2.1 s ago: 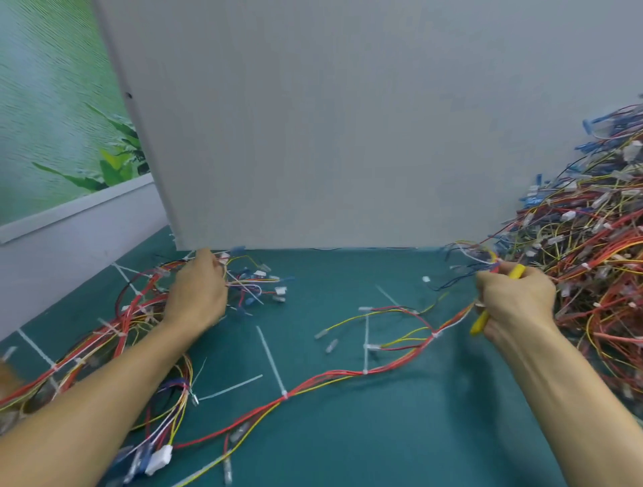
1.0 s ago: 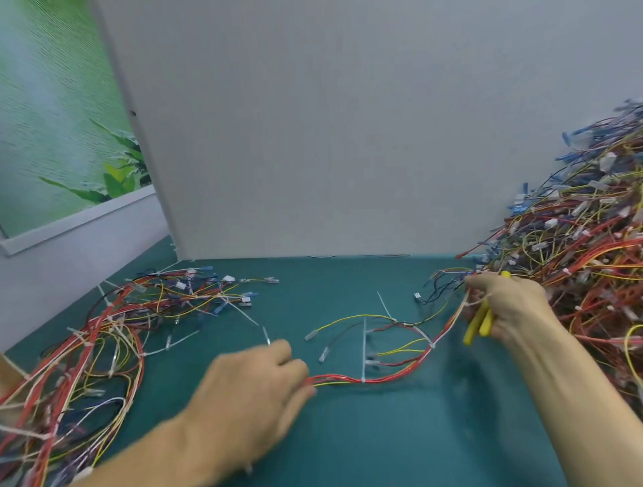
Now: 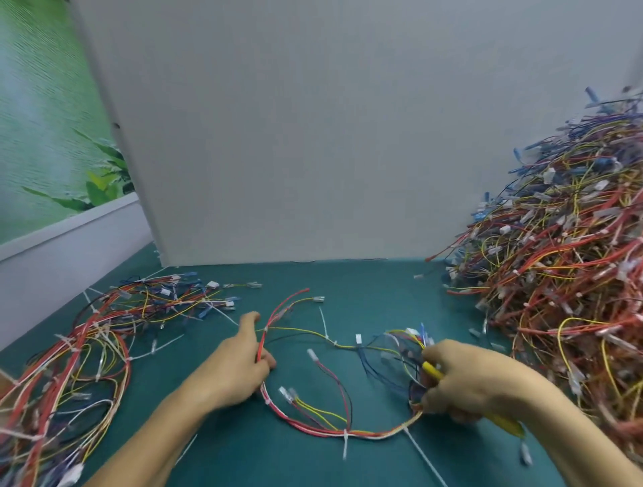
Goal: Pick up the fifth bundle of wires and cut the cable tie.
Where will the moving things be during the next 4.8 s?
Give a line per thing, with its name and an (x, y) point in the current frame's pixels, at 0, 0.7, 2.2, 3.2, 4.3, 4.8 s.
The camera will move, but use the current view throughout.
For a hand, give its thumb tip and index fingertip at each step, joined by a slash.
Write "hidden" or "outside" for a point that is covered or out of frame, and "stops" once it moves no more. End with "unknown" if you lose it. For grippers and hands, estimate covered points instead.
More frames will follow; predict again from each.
yellow-handled cutters: (447, 382) (328, 340) (448, 362) (475, 371) (484, 362) (450, 372)
red, yellow and blue wire harness: (340, 387) (330, 399) (337, 397) (338, 389) (343, 394) (317, 387)
left hand: (264, 360)/(264, 322) (265, 349)/(270, 351) (253, 355)/(253, 354) (248, 355)/(247, 343) (271, 338)/(272, 339) (379, 402)/(382, 405)
right hand: (427, 406)/(431, 393) (330, 345)/(327, 332) (415, 360)/(443, 358) (439, 369)/(453, 370) (440, 360)/(455, 359) (417, 380)/(429, 369)

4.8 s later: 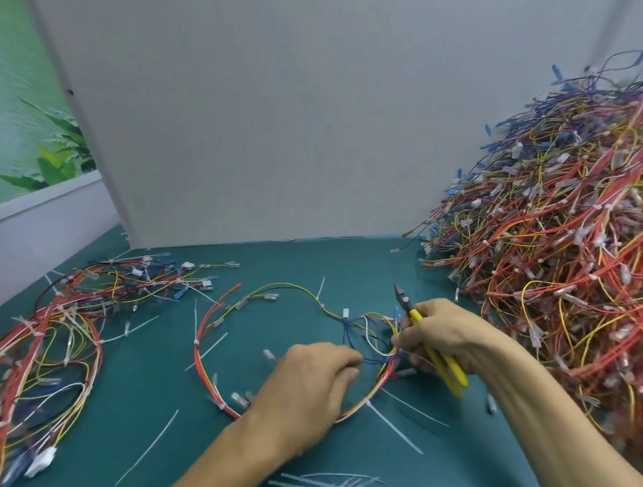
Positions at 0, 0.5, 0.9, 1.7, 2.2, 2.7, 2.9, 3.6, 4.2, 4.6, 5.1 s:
yellow-handled cutters: (425, 335) (417, 324) (425, 329) (423, 348) (424, 323) (380, 354) (374, 353) stops
red, yellow and blue wire harness: (299, 356) (296, 360) (293, 346) (288, 344) (288, 345) (281, 347) (281, 345) (284, 345) stops
left hand: (360, 365)/(363, 368) (358, 361)/(367, 344) (351, 335)/(333, 310) (339, 330)/(322, 288) (323, 323)/(332, 310) (328, 369)/(353, 358) (338, 363)/(345, 361) (351, 359)/(349, 363) (352, 359)/(347, 358) (299, 305)/(285, 321) (198, 277)/(197, 265)
right hand: (395, 345)/(406, 334) (382, 329)/(393, 310) (390, 330)/(405, 315) (391, 359)/(403, 355) (405, 343)/(407, 329) (362, 363)/(365, 348) (358, 362)/(361, 346) (360, 363)/(364, 349) stops

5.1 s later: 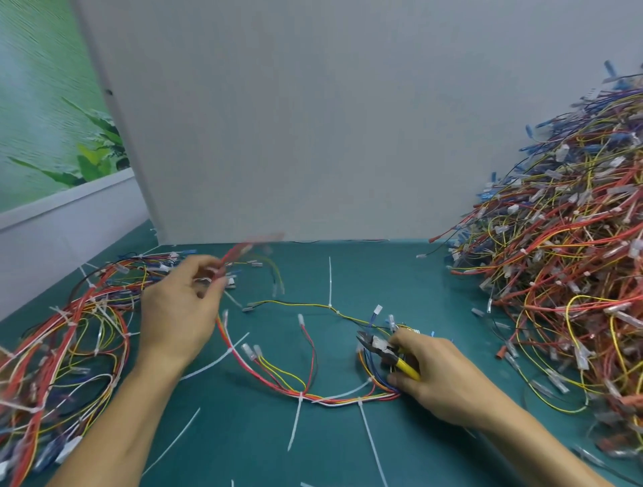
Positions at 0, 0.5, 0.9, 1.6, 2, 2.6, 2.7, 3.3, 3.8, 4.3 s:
yellow-handled cutters: (397, 360) (400, 370) (420, 335) (456, 323) (445, 328) (443, 334) (442, 334) (455, 377) stops
red, yellow and blue wire harness: (309, 349) (326, 363) (332, 364) (337, 365) (335, 362) (331, 359) stops
left hand: (223, 276)/(223, 264) (304, 323)/(307, 303) (312, 331)/(310, 306) (410, 402)/(428, 394) (405, 391)/(418, 389) (424, 383)/(419, 381) (417, 375)/(411, 377) (398, 358)/(394, 371) stops
right hand: (383, 371)/(392, 357) (387, 380)/(396, 367) (393, 352)/(393, 332) (433, 329)/(438, 331) (430, 345)/(428, 334) (436, 364)/(426, 328) (440, 360)/(443, 343) (464, 385)/(450, 375) (465, 386)/(446, 375) (459, 388)/(460, 384)

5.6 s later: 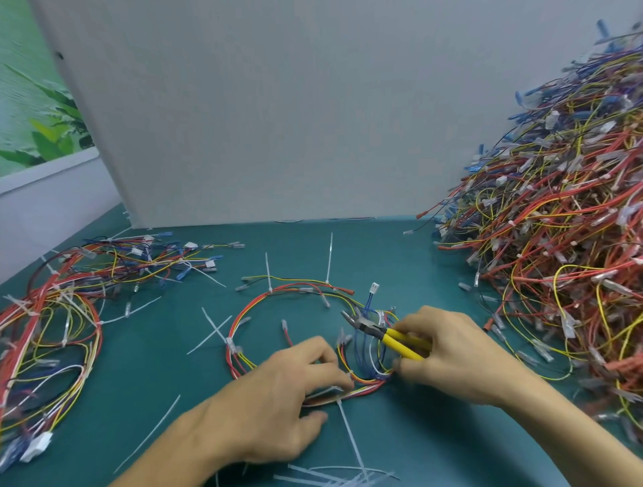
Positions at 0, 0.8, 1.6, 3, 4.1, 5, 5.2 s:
yellow-handled cutters: (388, 337) (387, 337) (394, 362) (383, 379) (366, 342) (361, 347) (361, 347)
bunch of white cable tie tails: (328, 392) (329, 396) (317, 339) (321, 341) (310, 311) (335, 359) (333, 362)
left hand: (331, 404)/(361, 384) (339, 396)/(343, 398) (328, 358)/(329, 363) (333, 359)/(332, 366) (327, 358)/(325, 342) (347, 369)/(343, 358) (342, 364)/(348, 357)
right hand: (392, 359)/(397, 345) (395, 363)/(389, 346) (411, 376)/(383, 342) (407, 379)/(378, 359) (361, 365)/(373, 354) (360, 374)/(371, 358) (362, 373)/(371, 357)

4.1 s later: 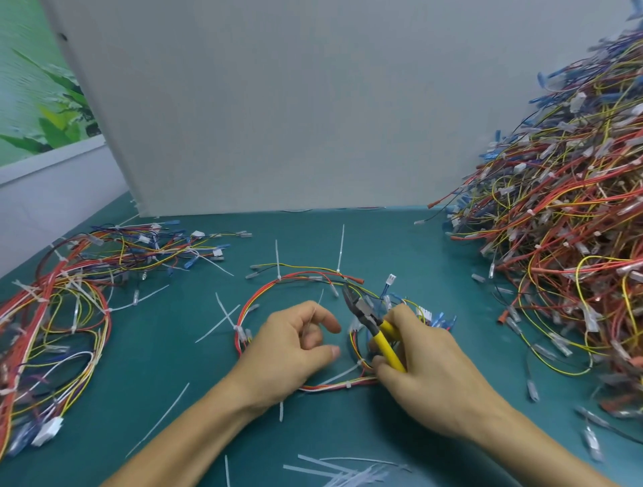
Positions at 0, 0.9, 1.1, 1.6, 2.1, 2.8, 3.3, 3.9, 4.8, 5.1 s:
yellow-handled cutters: (378, 333) (372, 338) (373, 338) (376, 334) (376, 331) (415, 376) (405, 374) (402, 375) (385, 345) (349, 352)
bunch of white cable tie tails: (320, 301) (346, 349) (344, 353) (347, 358) (351, 340) (346, 337) (351, 332) (350, 332) (278, 277) (240, 270)
left hand: (338, 349)/(335, 332) (359, 360)/(354, 349) (353, 355)/(359, 349) (353, 362)/(364, 361) (353, 350)/(357, 355) (356, 351)/(357, 362) (352, 340)/(349, 356) (351, 340)/(348, 357) (280, 276)/(285, 303) (249, 281)/(255, 278)
right hand: (373, 356)/(386, 346) (372, 366)/(383, 349) (374, 365)/(383, 349) (382, 371)/(381, 350) (378, 366)/(382, 349) (443, 383)/(421, 363) (427, 377)/(422, 366) (427, 371)/(417, 356) (387, 357)/(402, 357) (356, 369)/(360, 352)

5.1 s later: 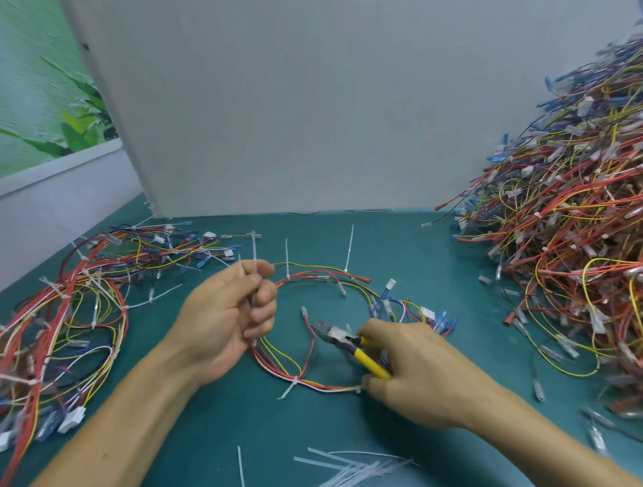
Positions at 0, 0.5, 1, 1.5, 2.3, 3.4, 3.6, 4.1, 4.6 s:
yellow-handled cutters: (358, 349) (392, 336) (403, 375) (392, 385) (387, 386) (364, 361) (392, 373) (411, 359) (389, 397)
red, yellow and blue wire harness: (336, 331) (353, 337) (357, 328) (358, 330) (358, 330) (359, 333) (374, 341) (391, 351) (396, 348)
bunch of white cable tie tails: (253, 269) (339, 381) (326, 353) (342, 359) (341, 361) (210, 253) (195, 258) (314, 375) (324, 357)
left hand: (261, 280)/(268, 277) (339, 415)/(347, 377) (336, 360)/(333, 369) (334, 361)/(342, 369) (335, 362)/(340, 371) (225, 271)/(226, 261) (220, 281)/(194, 283) (333, 401)/(345, 380) (340, 366)/(320, 379)
right hand: (364, 366)/(368, 350) (396, 351)/(408, 341) (423, 383)/(421, 367) (407, 392)/(403, 378) (411, 387)/(405, 380) (378, 378)/(372, 358) (413, 390)/(407, 378) (425, 373)/(426, 364) (412, 401)/(416, 390)

